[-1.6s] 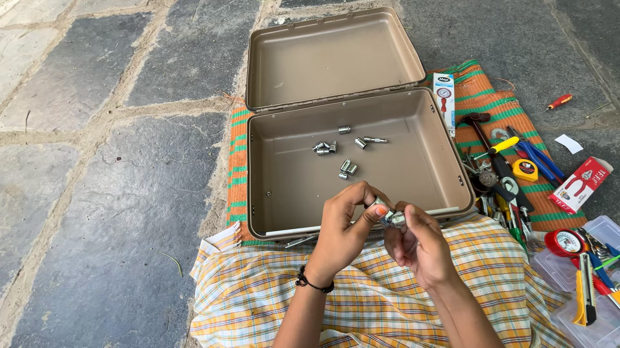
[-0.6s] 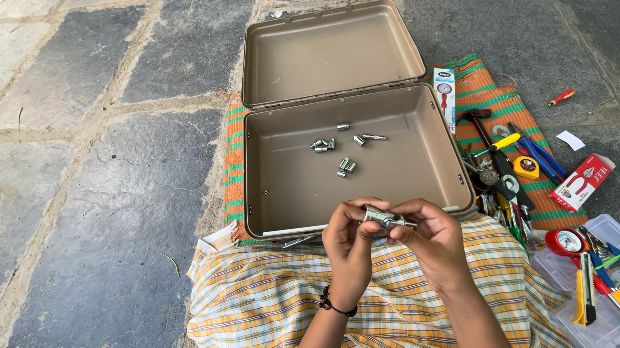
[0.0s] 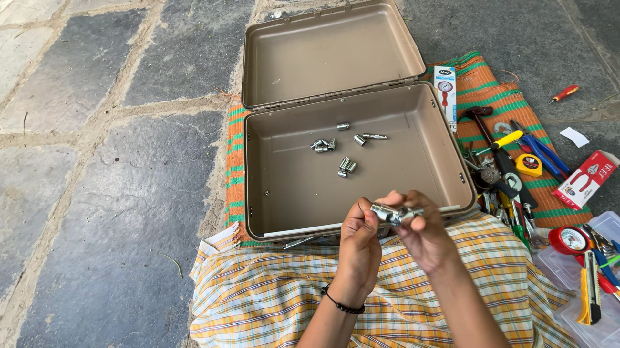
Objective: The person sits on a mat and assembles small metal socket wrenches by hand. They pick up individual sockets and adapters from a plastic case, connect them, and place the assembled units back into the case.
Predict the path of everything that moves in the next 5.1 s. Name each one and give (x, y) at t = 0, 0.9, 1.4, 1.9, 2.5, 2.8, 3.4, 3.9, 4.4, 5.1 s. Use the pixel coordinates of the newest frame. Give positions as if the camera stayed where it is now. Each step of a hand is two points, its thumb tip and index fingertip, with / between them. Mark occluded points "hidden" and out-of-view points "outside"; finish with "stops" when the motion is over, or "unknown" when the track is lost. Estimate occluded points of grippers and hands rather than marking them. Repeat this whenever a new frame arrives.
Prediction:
chrome universal joint socket assembly: (394, 214) (389, 179) (393, 185) (391, 190) (392, 198) (387, 184) (398, 181) (406, 185) (422, 184) (478, 179)
left hand: (371, 206)/(374, 219) (382, 202)/(369, 178) (376, 198)/(376, 187) (382, 195)/(369, 203) (381, 198)/(373, 206) (373, 178)/(370, 192) (368, 176)/(380, 185) (387, 184)/(387, 189) (400, 184)/(391, 168) (448, 190)/(452, 165)
right hand: (419, 220)/(406, 196) (401, 183)/(403, 170) (398, 192)/(408, 176) (402, 196)/(404, 179) (405, 191)/(403, 189) (404, 169)/(402, 173) (415, 177)/(414, 169) (425, 184)/(424, 172) (433, 199)/(441, 179) (488, 195)/(501, 182)

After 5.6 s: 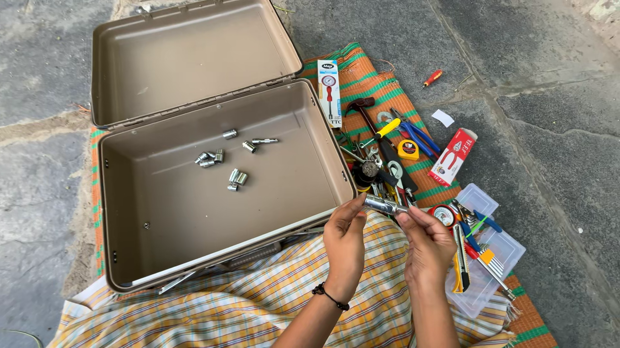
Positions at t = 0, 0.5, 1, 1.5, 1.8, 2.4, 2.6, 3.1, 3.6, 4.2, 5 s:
chrome universal joint socket assembly: (385, 205) (389, 201) (393, 197) (396, 193) (399, 194) (398, 191) (395, 189) (376, 197) stops
left hand: (362, 215)/(364, 198) (365, 194)/(373, 189) (369, 186)/(379, 182) (374, 182)/(382, 181) (380, 180)/(386, 180) (387, 171)/(390, 175) (386, 175)/(390, 181) (364, 180)/(374, 188) (269, 197)/(288, 197) (180, 211)/(206, 206) (188, 172)/(208, 176)
right hand: (405, 217)/(413, 208) (407, 214)/(415, 205) (409, 212)/(416, 203) (411, 205)/(418, 197) (412, 207)/(419, 198) (410, 206)/(416, 198) (408, 207)/(414, 199) (404, 209)/(412, 201) (353, 214)/(360, 201) (267, 210)/(272, 197) (230, 171)/(234, 162)

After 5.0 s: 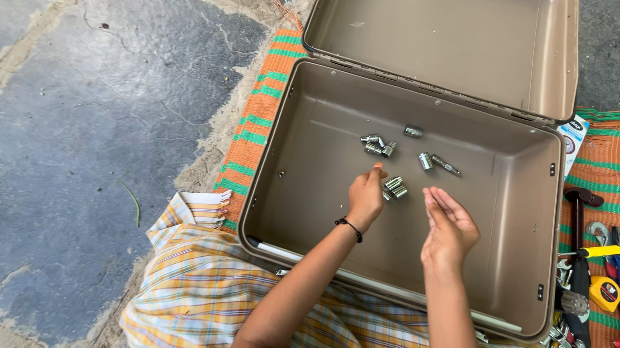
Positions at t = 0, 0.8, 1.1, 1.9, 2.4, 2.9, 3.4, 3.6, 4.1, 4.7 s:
small chrome socket: (386, 195) (386, 195) (386, 195) (389, 194) (402, 181) (408, 174) (429, 171) (423, 176) (394, 157) (371, 184)
left hand: (377, 164)/(383, 175) (377, 167)/(380, 183) (378, 169)/(383, 188) (373, 165)/(385, 180) (399, 184)/(405, 180) (404, 167)/(409, 166) (412, 181)/(418, 165) (412, 187)/(415, 162) (383, 150)/(394, 149) (350, 160)/(374, 179)
right hand: (430, 200)/(439, 192) (403, 192)/(406, 190) (403, 192)/(404, 191) (400, 195)/(403, 192) (415, 179)/(420, 176) (405, 184)/(411, 166) (442, 177)/(420, 167) (438, 175)/(419, 170) (426, 171)/(423, 164) (421, 180)/(420, 176)

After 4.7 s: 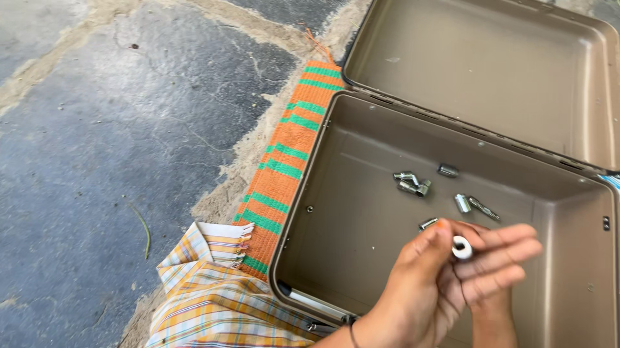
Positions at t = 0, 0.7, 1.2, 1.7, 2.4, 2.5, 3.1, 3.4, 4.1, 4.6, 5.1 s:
small chrome socket: (461, 247) (485, 272) (502, 270) (502, 257) (513, 260) (549, 260) (598, 329) outside outside outside hidden
left hand: (440, 218)/(475, 245) (499, 284)/(511, 236) (501, 272)/(500, 238) (479, 254)/(477, 247) (484, 244)/(498, 246) (482, 238)/(499, 239) outside outside outside outside outside
right hand: (480, 230)/(478, 225) (484, 294)/(496, 281) (492, 281)/(507, 263) (498, 268)/(508, 242) (534, 274)/(516, 246) (571, 273)/(559, 246) outside/(612, 325) outside outside outside outside

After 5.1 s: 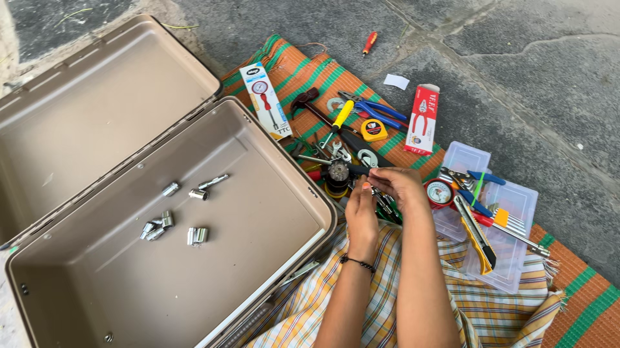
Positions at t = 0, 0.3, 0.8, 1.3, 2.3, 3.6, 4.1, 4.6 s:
left hand: (365, 186)/(365, 177) (368, 191)/(362, 173) (286, 226)/(284, 198) (208, 294)/(219, 262) (149, 259)/(191, 251) (146, 262)/(189, 250) (139, 267)/(185, 253) (135, 267)/(182, 251)
right hand: (377, 170)/(376, 170) (368, 163)/(367, 161) (309, 185)/(305, 184) (247, 251)/(245, 255) (242, 263)/(242, 265) (200, 203)/(196, 199) (196, 206)/(194, 201) (193, 204)/(191, 199)

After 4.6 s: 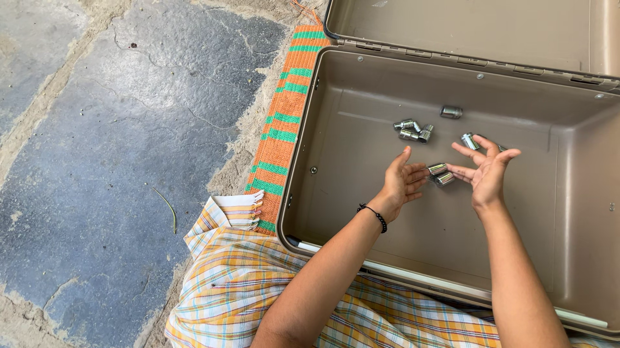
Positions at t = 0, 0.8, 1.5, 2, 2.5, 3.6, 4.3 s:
chrome socket: (437, 169) (438, 155) (438, 153) (437, 155) (445, 152) (455, 153) (447, 156)
left hand: (406, 149)/(420, 166) (402, 145)/(423, 152) (403, 145)/(424, 145) (418, 151)/(430, 148) (421, 153)/(435, 147) (423, 152)/(442, 147) (437, 165)/(441, 145)
right hand: (518, 151)/(474, 136) (533, 153)/(484, 129) (557, 147)/(479, 131) (551, 147)/(467, 133) (561, 149)/(478, 132) (470, 156)/(489, 137) (463, 159)/(482, 136)

